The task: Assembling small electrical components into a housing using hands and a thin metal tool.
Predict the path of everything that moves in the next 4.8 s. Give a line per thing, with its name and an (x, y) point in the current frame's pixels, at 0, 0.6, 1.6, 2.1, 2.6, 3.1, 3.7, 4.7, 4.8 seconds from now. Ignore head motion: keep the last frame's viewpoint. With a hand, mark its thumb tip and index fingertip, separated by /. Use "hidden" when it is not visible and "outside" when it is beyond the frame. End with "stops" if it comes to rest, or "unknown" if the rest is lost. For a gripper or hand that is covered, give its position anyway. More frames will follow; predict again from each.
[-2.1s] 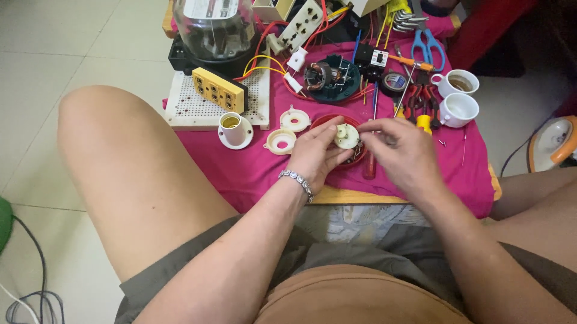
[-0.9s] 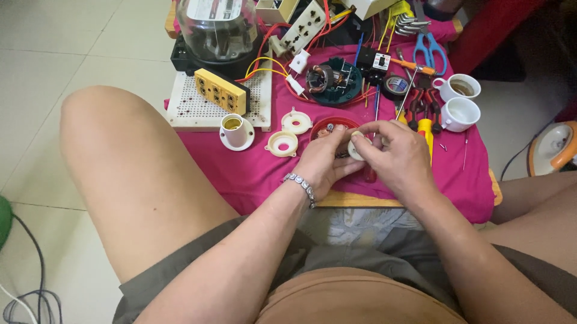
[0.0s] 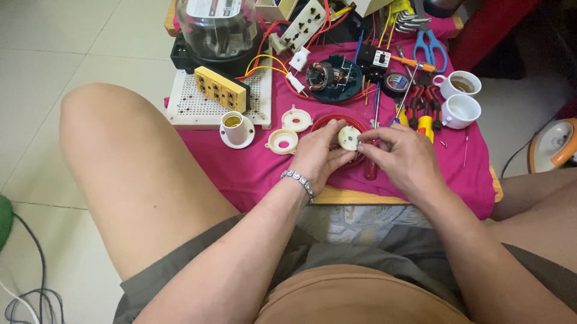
white round gear plate: (349, 138) (348, 136) (344, 138) (275, 111) (279, 120) (302, 136) (320, 149) (320, 142) (314, 138)
white round housing half with tabs: (296, 120) (296, 120) (296, 120) (296, 120) (294, 121) (311, 107) (333, 127) (329, 121) (322, 115)
small cream plastic gears: hidden hidden hidden hidden hidden hidden (373, 119) (329, 119) (323, 114)
left hand: (336, 118)/(344, 121) (336, 116)/(344, 120) (334, 132)/(343, 119) (274, 106)/(268, 95) (276, 110)/(275, 105) (297, 98)/(295, 115) (329, 130)/(324, 133) (323, 122)/(319, 126) (315, 116)/(312, 121)
right hand: (364, 153)/(361, 141) (363, 149)/(357, 141) (448, 135)/(451, 133) (337, 146)/(340, 133) (310, 122)/(311, 120) (330, 106)/(331, 106) (362, 126)/(361, 107) (370, 127)/(369, 124) (369, 149)/(369, 150)

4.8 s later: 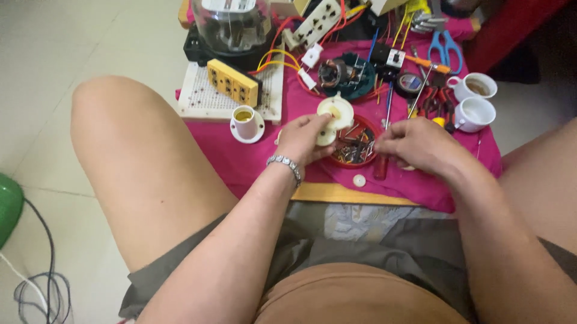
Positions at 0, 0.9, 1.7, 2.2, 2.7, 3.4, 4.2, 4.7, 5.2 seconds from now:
white round gear plate: (325, 136) (339, 146) (324, 134) (325, 135) (333, 141) (337, 113) (353, 118) stops
white round housing half with tabs: (335, 113) (354, 125) (334, 109) (334, 111) (349, 119) (344, 140) (350, 133) (357, 128) (357, 127)
cream round housing cover with tabs: (280, 137) (280, 137) (280, 137) (280, 137) (280, 137) hidden hidden (302, 139) (342, 97)
small cream plastic gears: (335, 112) (358, 122) (338, 109) (338, 111) (353, 119) (346, 138) (350, 129) (356, 125) (361, 125)
small white plastic gear: (360, 180) (366, 122) (346, 113) (346, 115) (360, 125) (354, 142) (361, 131) (366, 127) hidden
left hand: (328, 114)/(324, 119) (346, 126)/(342, 129) (326, 111)/(323, 116) (326, 113)/(323, 120) (340, 121)/(336, 126) (338, 115)/(346, 99) (330, 108)/(338, 91) (302, 144)/(303, 129) (354, 113)/(328, 91)
right hand: (381, 149)/(381, 150) (382, 116)/(383, 107) (321, 202)/(332, 201) (318, 211)/(316, 203) (371, 115)/(361, 123) (358, 129)/(357, 137) (368, 122)/(364, 129) (374, 116)/(370, 123) (371, 119)/(369, 125)

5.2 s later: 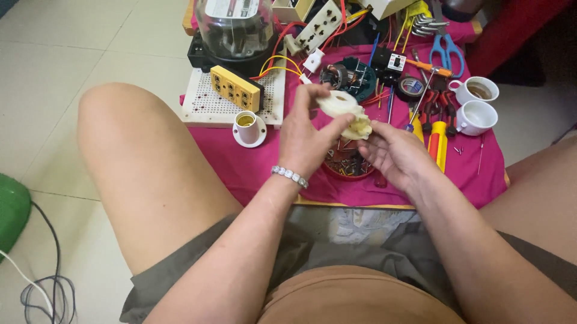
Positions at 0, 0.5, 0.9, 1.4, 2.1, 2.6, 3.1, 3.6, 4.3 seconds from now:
white round housing half with tabs: (356, 131) (347, 133) (343, 136) (341, 137) (332, 108) (302, 100) (303, 104) (301, 108) (303, 111)
cream round housing cover with tabs: (339, 103) (348, 118) (343, 123) (340, 128) (330, 100) (300, 94) (302, 98) (301, 103) (303, 107)
left hand: (353, 117)/(327, 95) (360, 144)/(345, 96) (361, 149)/(344, 91) (356, 153)/(340, 101) (299, 110)/(283, 96) (303, 114)/(290, 107) (303, 117)/(292, 108) (310, 124)/(306, 117) (324, 147)/(320, 140)
right hand: (371, 122)/(369, 128) (362, 125)/(360, 129) (358, 124)/(355, 128) (347, 121)/(348, 127) (334, 93)/(341, 100) (297, 88)/(314, 93) (312, 95)/(316, 105) (401, 122)/(405, 133) (388, 171)/(394, 169)

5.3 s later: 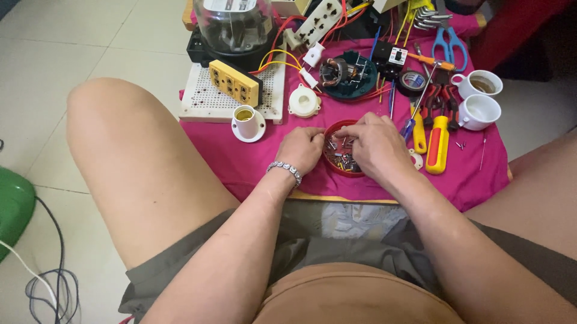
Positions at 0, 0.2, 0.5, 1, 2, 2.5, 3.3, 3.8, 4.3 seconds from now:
right hand: (361, 141)/(341, 137) (357, 144)/(335, 148) (358, 143)/(337, 141) (362, 140)/(342, 134) (335, 143)/(331, 137) (334, 139)/(332, 137) (338, 133)/(336, 128) (341, 131)/(337, 124) (349, 127)/(347, 111)

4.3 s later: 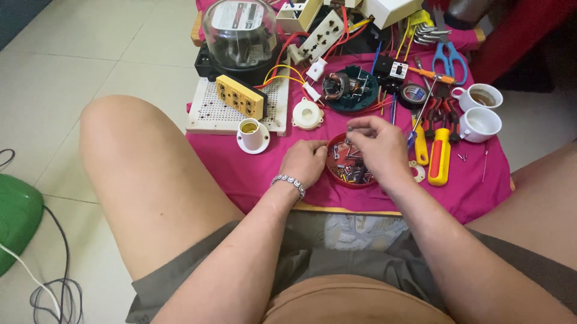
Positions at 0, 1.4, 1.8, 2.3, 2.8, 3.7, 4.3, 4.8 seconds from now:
right hand: (352, 139)/(350, 124) (352, 160)/(341, 157) (357, 156)/(344, 158) (380, 145)/(365, 145) (379, 147)/(359, 146) (383, 146)/(368, 153) (387, 149)/(367, 156) (393, 148)/(370, 151)

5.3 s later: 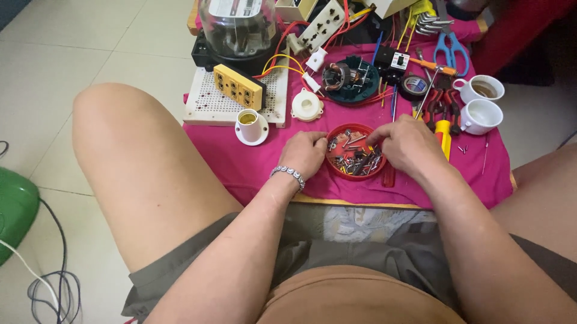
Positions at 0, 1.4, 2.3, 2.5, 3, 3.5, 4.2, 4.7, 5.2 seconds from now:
yellow and black socket block: (240, 87) (240, 87) (240, 87) (240, 87) (240, 87) (240, 87) (255, 90) (248, 87) (286, 91)
left hand: (323, 141)/(327, 137) (325, 142)/(328, 139) (324, 142)/(327, 138) (324, 143)/(327, 138) (322, 139)/(328, 129) (266, 124)/(245, 99) (271, 113)/(262, 78) (273, 116)/(262, 85) (306, 110)/(294, 79)
right hand: (392, 142)/(370, 146) (377, 134)/(375, 123) (370, 140)/(371, 118) (366, 138)/(372, 110) (366, 138)/(370, 112) (365, 139)/(369, 114) stops

